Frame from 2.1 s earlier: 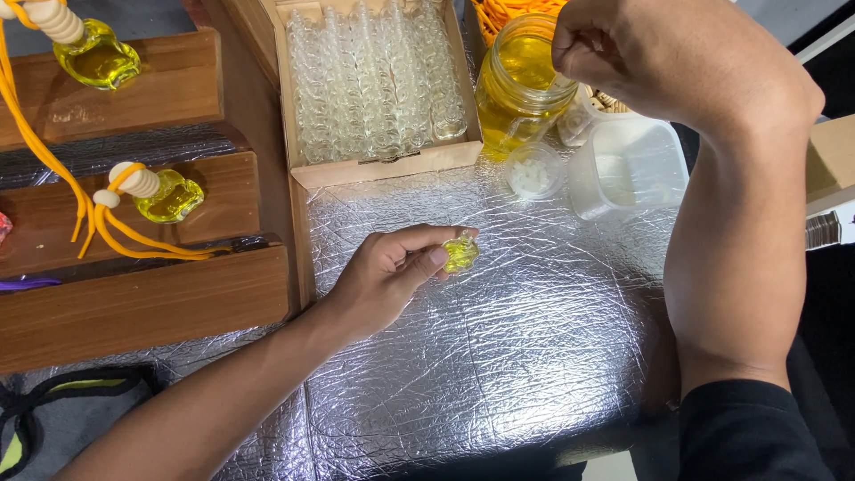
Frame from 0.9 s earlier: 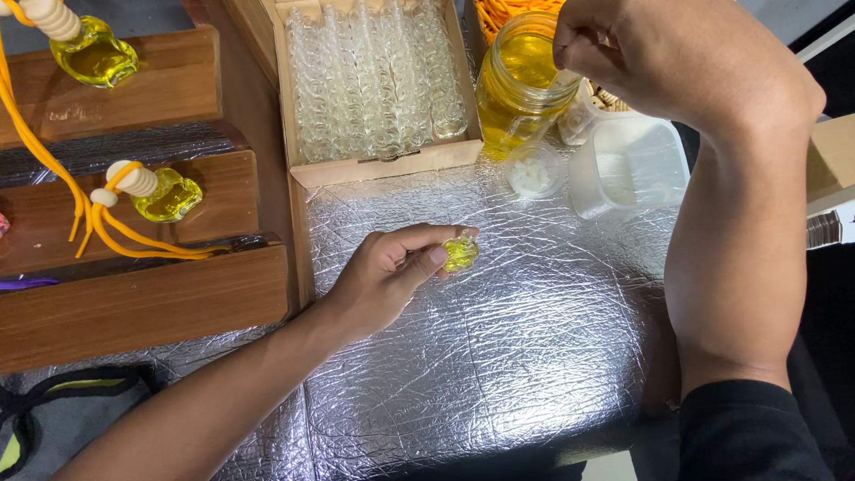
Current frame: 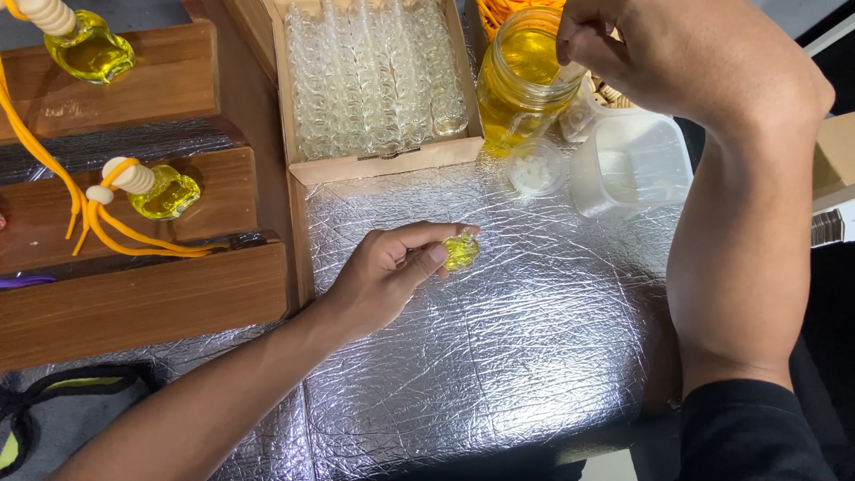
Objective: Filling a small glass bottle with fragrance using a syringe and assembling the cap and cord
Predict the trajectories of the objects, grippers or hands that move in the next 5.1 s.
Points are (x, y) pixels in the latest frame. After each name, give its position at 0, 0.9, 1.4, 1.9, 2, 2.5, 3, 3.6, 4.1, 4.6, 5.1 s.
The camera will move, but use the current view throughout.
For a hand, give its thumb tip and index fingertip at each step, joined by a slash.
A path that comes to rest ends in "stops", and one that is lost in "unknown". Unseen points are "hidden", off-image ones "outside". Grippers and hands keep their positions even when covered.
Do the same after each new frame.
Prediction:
clear plastic syringe: (569, 72) (581, 77) (589, 80) (597, 72) (593, 82) (596, 77) (598, 62) (530, 176) (514, 202) (494, 197) (490, 188)

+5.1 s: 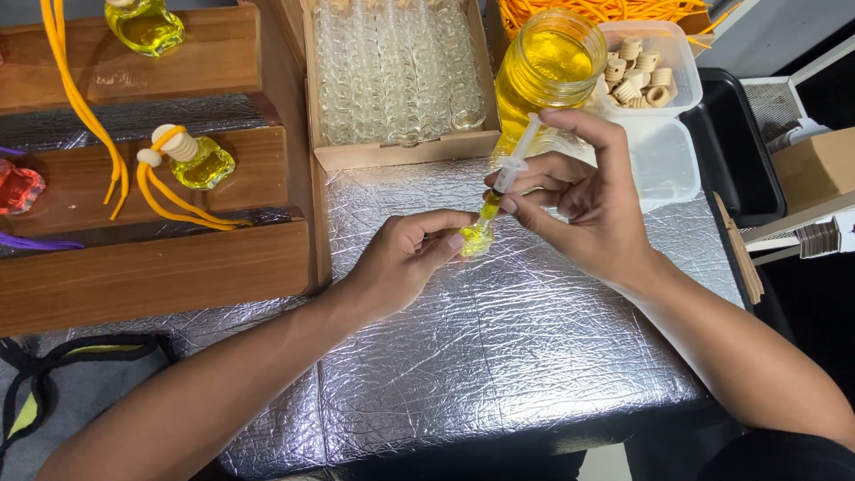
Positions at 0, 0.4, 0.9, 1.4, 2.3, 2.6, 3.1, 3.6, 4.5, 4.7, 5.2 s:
right hand: (508, 214)/(547, 125) (508, 220)/(548, 134) (508, 222)/(543, 136) (505, 224)/(540, 140) (505, 226)/(540, 146) (504, 227)/(540, 148) (503, 227)/(538, 150) (503, 229)/(536, 153) stops

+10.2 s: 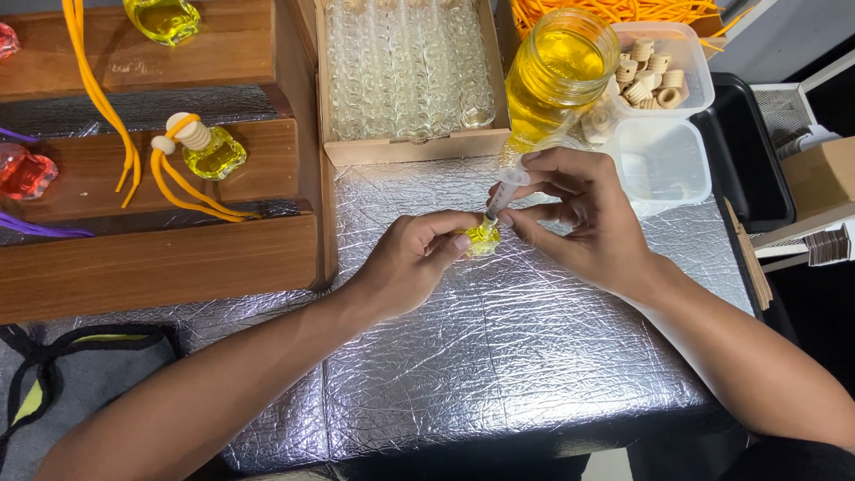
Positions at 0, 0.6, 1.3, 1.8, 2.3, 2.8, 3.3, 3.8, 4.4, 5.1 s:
small glass fragrance bottle: (481, 239) (481, 239) (482, 238) (483, 239) (482, 231) (483, 231) (483, 232) (479, 225) stops
clear plastic syringe: (505, 191) (505, 192) (506, 193) (506, 194) (531, 165) (672, 128) (646, 170) (645, 177) stops
left hand: (470, 246)/(482, 223) (470, 245)/(484, 223) (469, 247)/(483, 223) (471, 245)/(486, 225) (472, 239)/(495, 217) (473, 240)/(497, 214) (472, 238)/(497, 215) (468, 231)/(478, 207) (473, 240)/(474, 214) (471, 240)/(474, 216)
right hand: (511, 227)/(533, 166) (513, 227)/(535, 166) (513, 229)/(534, 168) (513, 227)/(535, 165) (527, 193)/(565, 126) (661, 149)/(683, 93) (628, 152)/(661, 136) (507, 239)/(506, 209) (519, 203)/(517, 191) (564, 182)/(550, 161)

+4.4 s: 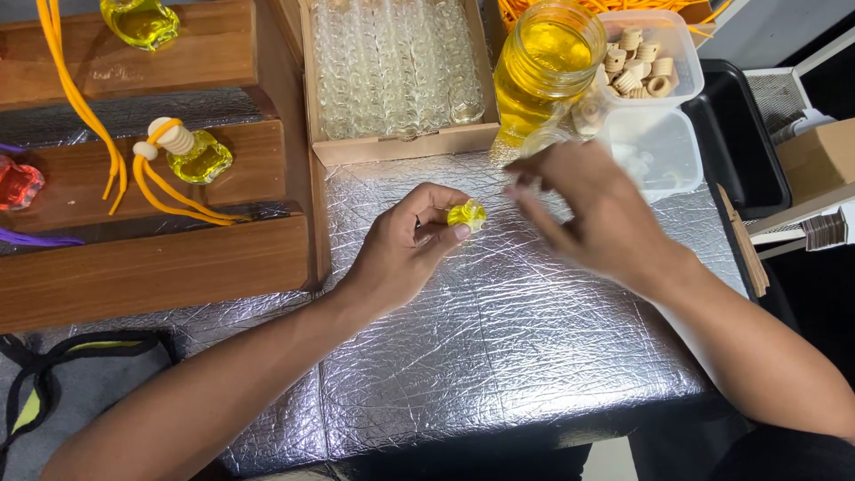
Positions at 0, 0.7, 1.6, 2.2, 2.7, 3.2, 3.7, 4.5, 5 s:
tiny translucent plastic stopper: hidden hidden hidden hidden hidden (502, 187) (483, 206) (467, 200) (470, 210)
right hand: (511, 195)/(509, 184) (558, 174)/(543, 152) (555, 176)/(544, 159) (524, 177)/(519, 167) (506, 206)/(489, 190) (510, 191)/(497, 176) (496, 207)/(489, 187) (472, 253)/(464, 190) (466, 256)/(467, 199)

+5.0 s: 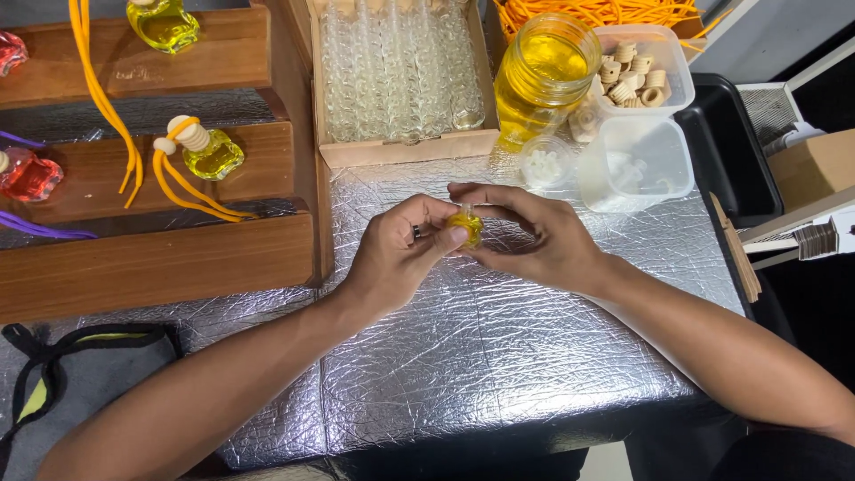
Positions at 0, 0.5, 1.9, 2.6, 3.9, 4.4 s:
small glass fragrance bottle: (464, 228) (463, 228) (469, 249) (475, 227) (463, 218) (466, 219)
dark gray cloth with black trim: (95, 382) (95, 382) (95, 382) (95, 382) (102, 407) (263, 402)
left hand: (461, 233)/(461, 221) (464, 232)/(464, 220) (466, 250)/(475, 253) (466, 235)/(483, 225) (122, 407)/(93, 412) (322, 445)/(315, 437)
right hand: (462, 254)/(463, 199) (464, 252)/(463, 198) (465, 264)/(466, 224) (464, 248)/(475, 193) (465, 245)/(463, 191) (467, 248)/(467, 193)

